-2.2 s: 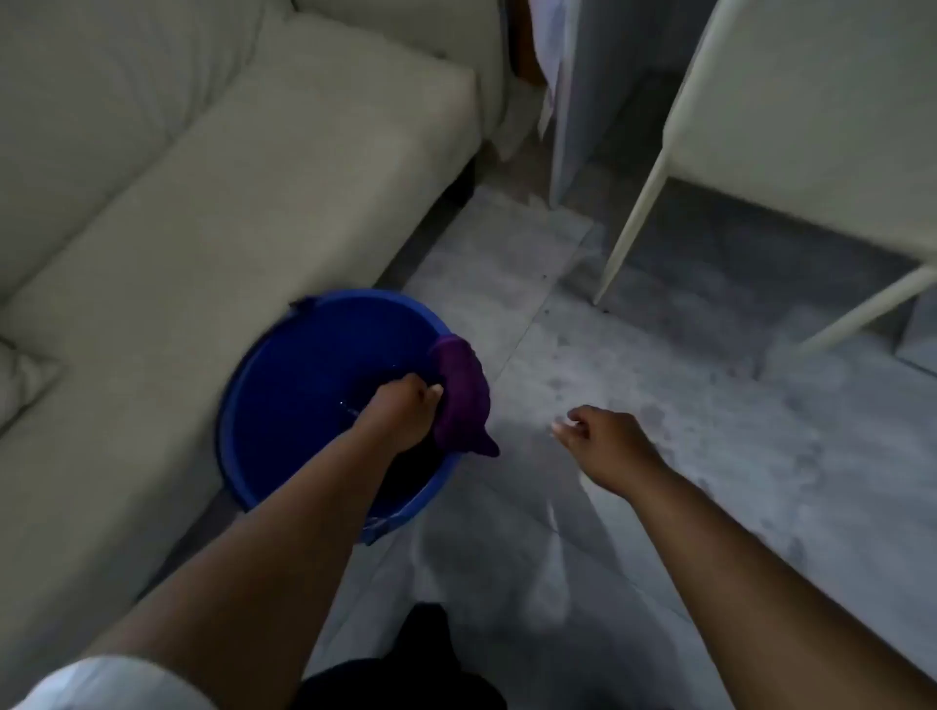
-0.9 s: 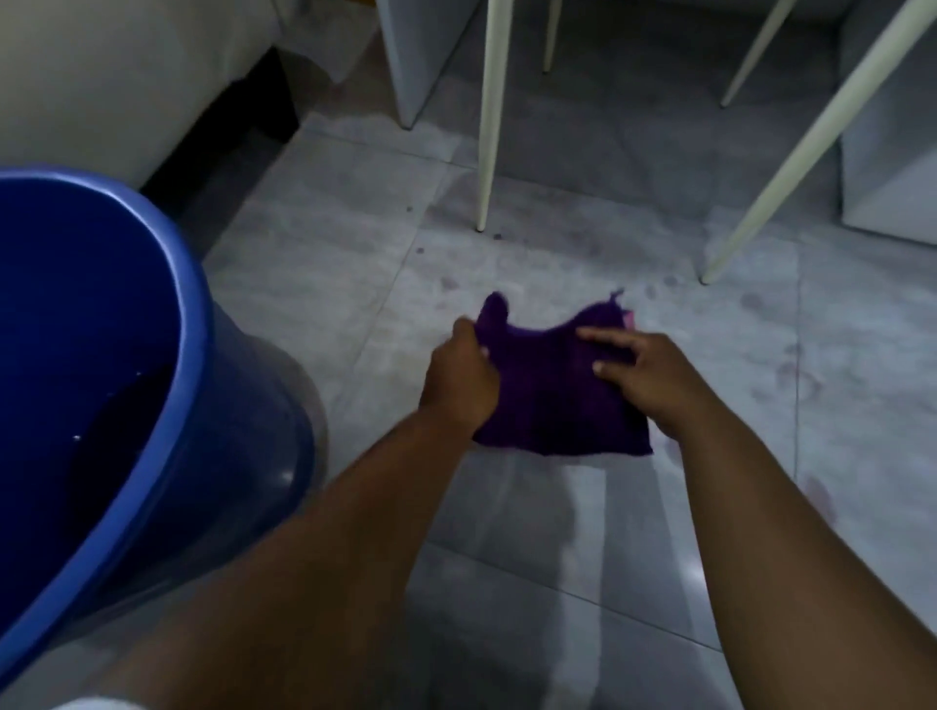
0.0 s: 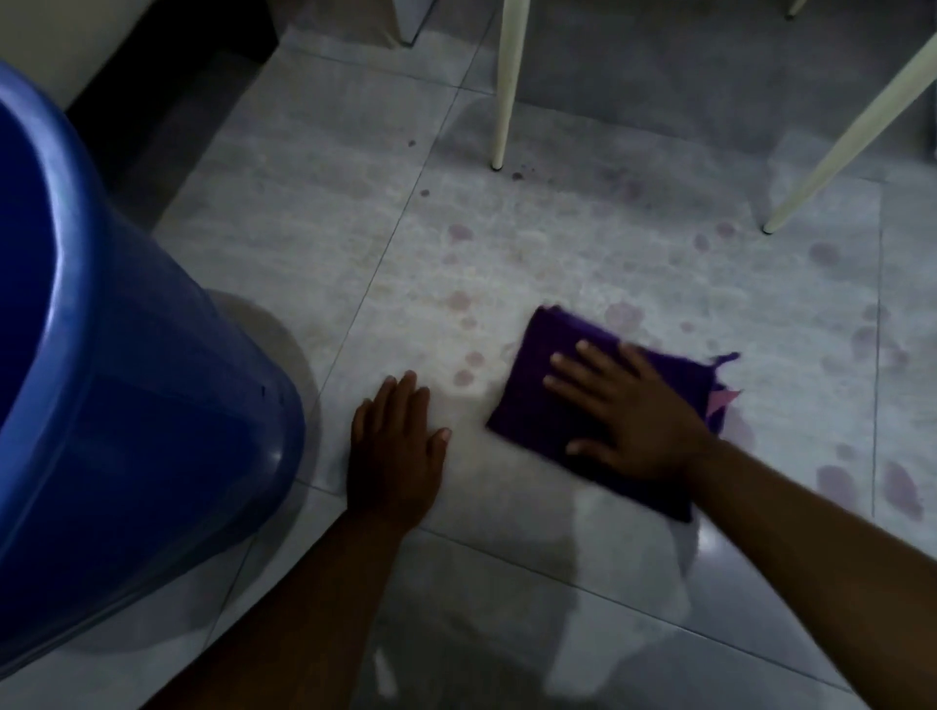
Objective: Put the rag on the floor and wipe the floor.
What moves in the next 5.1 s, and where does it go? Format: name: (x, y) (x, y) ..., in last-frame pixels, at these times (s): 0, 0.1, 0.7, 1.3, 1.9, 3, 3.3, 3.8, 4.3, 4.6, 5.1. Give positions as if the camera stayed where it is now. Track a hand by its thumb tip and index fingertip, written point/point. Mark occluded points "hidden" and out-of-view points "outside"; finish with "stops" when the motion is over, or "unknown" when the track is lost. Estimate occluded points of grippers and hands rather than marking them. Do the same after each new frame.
purple rag: (608, 410) (641, 357) (521, 457) (459, 280) (437, 171) (590, 297) (718, 238) (642, 333) (716, 329) (793, 518) (753, 475)
left hand: (440, 428)/(422, 393) (438, 415)/(418, 387) (418, 354)/(395, 324) (410, 341)/(374, 304) (424, 344)/(375, 304) (446, 325)/(404, 291) (553, 336)/(518, 287) (551, 338)/(520, 284) (556, 337)/(520, 284) (553, 340)/(523, 287) (669, 356)/(658, 307)
right hand: (569, 443)/(551, 382) (593, 376)/(590, 318) (492, 507)/(464, 443) (415, 301)/(415, 249) (391, 183)/(403, 142) (546, 322)/(535, 277) (670, 245)/(680, 202) (595, 365)/(584, 311) (660, 342)/(668, 289) (748, 567)/(716, 487) (707, 511)/(695, 438)

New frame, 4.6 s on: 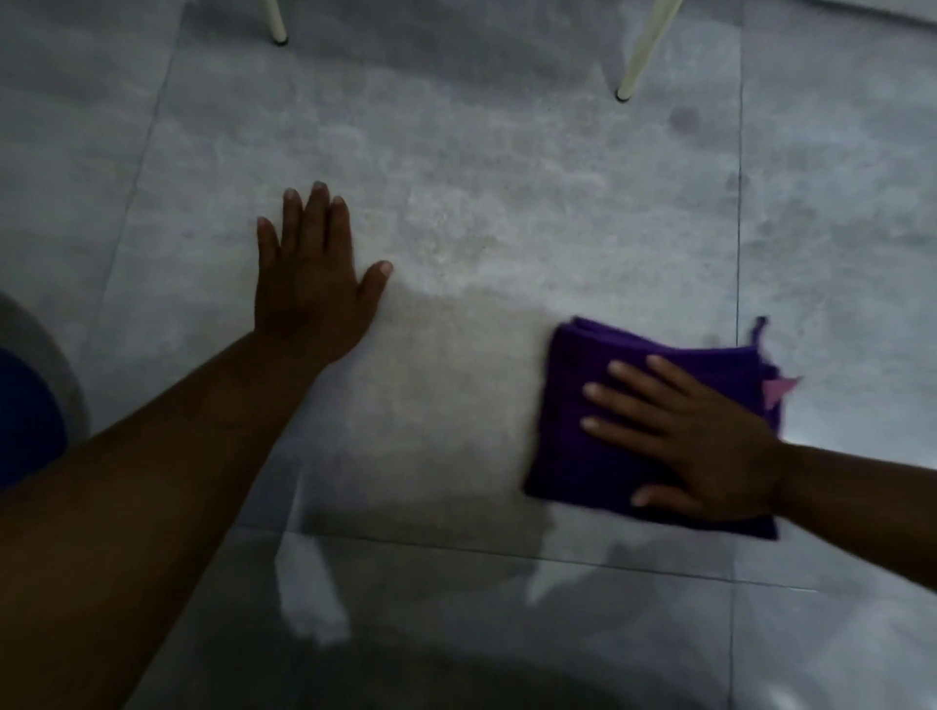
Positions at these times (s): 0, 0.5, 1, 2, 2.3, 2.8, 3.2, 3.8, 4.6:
purple rag: (656, 426) (618, 386) (773, 195) (740, 222) (931, 257) (860, 432) outside (823, 320) (571, 427)
left hand: (382, 266)/(334, 202) (518, 266)/(501, 207) (554, 213)/(529, 179) (613, 218)/(579, 142) (613, 221)/(580, 141) (729, 254)/(715, 176) (727, 266)/(715, 189) (738, 239)/(712, 173) (354, 325)/(332, 275)
right hand: (619, 483)/(584, 406) (574, 434)/(558, 355) (708, 200)/(733, 141) (682, 256)/(680, 192) (870, 256)/(888, 209) (798, 469)/(796, 385) (933, 263)/outside (754, 351)/(762, 278) (530, 484)/(504, 399)

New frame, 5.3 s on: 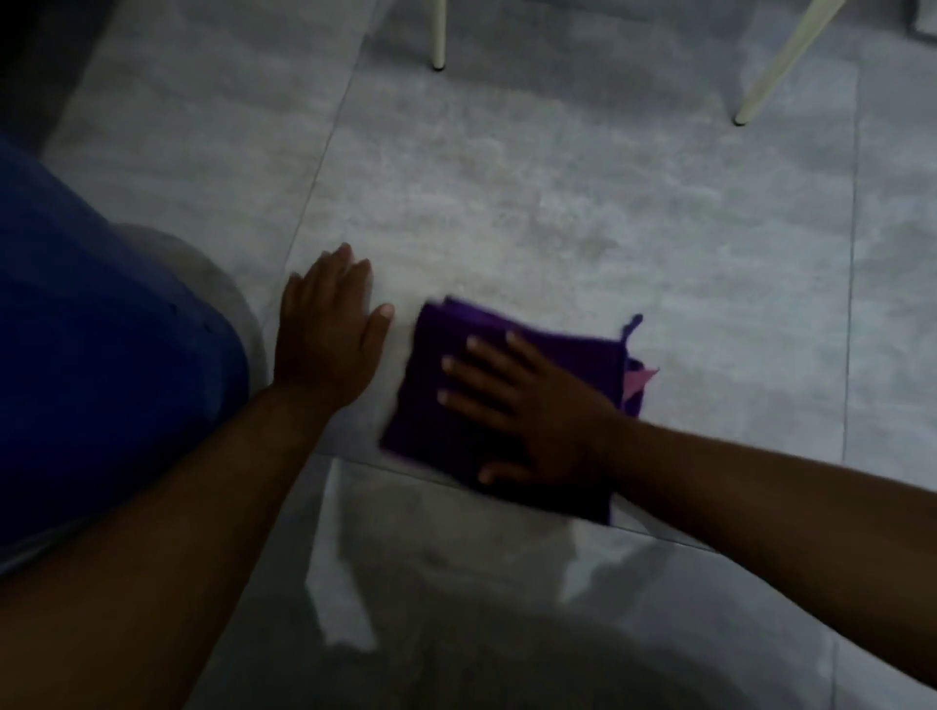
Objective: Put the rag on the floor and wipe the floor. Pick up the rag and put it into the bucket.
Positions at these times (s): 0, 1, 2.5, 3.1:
purple rag: (509, 407) (507, 406) outside outside
left hand: (382, 309)/(361, 268) (400, 321)/(371, 318) outside outside
right hand: (480, 462)/(450, 385) (492, 462)/(451, 400) outside (335, 26)/outside

